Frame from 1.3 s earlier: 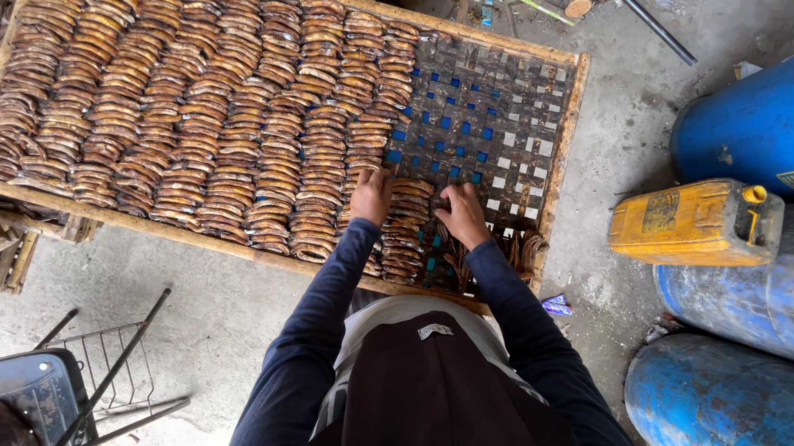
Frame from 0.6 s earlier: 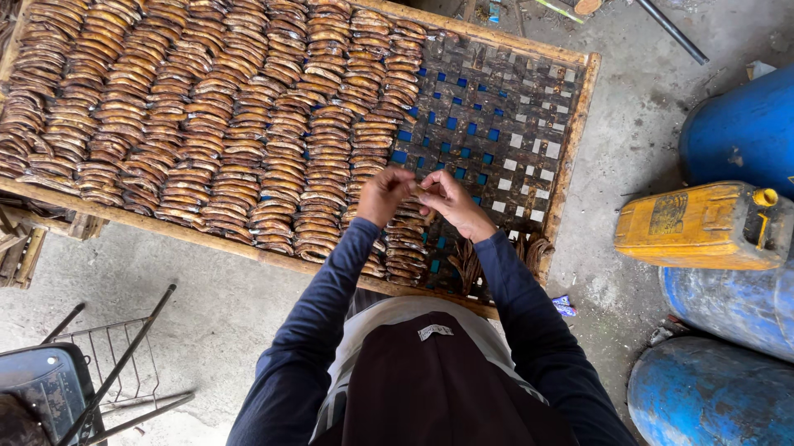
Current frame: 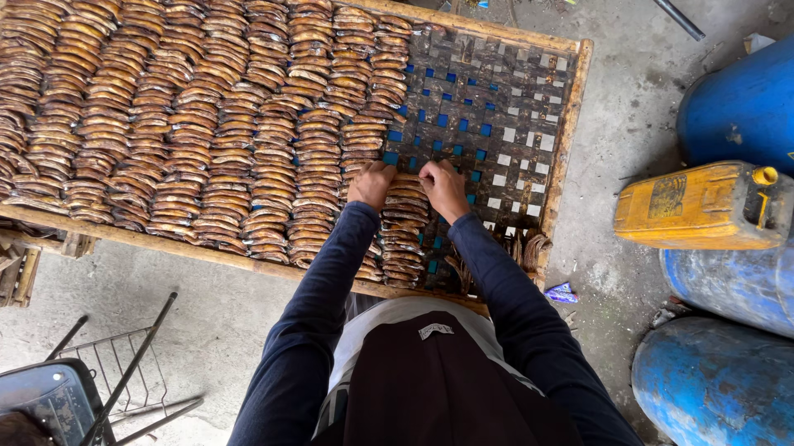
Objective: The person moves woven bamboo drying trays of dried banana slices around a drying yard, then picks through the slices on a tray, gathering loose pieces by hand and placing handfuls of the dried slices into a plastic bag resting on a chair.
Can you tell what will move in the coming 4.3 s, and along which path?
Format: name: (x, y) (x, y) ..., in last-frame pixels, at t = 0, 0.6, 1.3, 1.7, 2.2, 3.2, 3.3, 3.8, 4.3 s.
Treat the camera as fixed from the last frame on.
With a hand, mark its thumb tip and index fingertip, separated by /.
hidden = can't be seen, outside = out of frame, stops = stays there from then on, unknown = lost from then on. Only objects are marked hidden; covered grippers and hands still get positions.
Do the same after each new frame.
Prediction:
dried banana slice: hidden hidden hidden hidden (452, 218) (407, 170) (408, 170) (408, 168) (400, 153)
left hand: (390, 173)/(396, 167) (400, 169)/(398, 168) (387, 165)/(387, 161) (409, 186)/(408, 181) (452, 219)/(452, 208) (384, 164)/(382, 152) (389, 163)/(385, 152) (392, 160)/(391, 155) (391, 147)/(386, 140)
right hand: (414, 169)/(417, 167) (432, 180)/(436, 171) (448, 173)/(445, 171) (477, 262)/(462, 257) (455, 222)/(452, 218) (414, 167)/(421, 157) (416, 165)/(423, 155) (410, 160)/(416, 152) (397, 154)/(397, 145)

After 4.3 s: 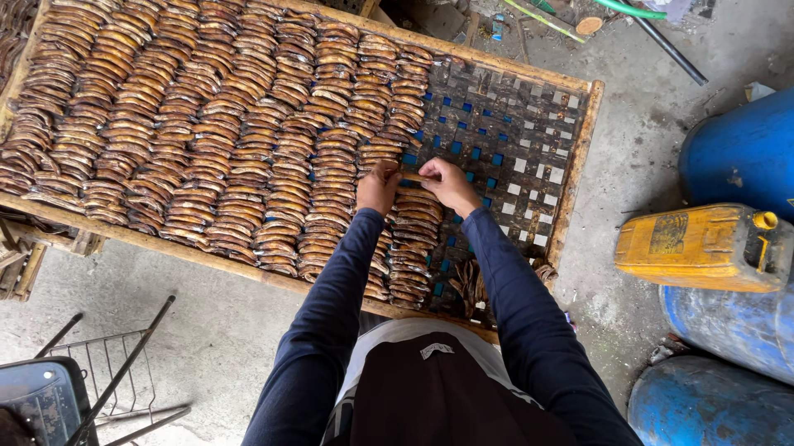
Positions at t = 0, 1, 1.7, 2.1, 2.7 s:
dried banana slice: hidden hidden (473, 257) (482, 243) (438, 201)
left hand: (406, 170)/(401, 163) (401, 186)/(401, 180) (469, 260)/(475, 255) (481, 252)/(485, 239) (432, 196)/(428, 193)
right hand: (412, 177)/(412, 169) (491, 272)/(483, 258) (476, 263)/(474, 243) (481, 239)/(485, 236) (446, 203)/(450, 197)

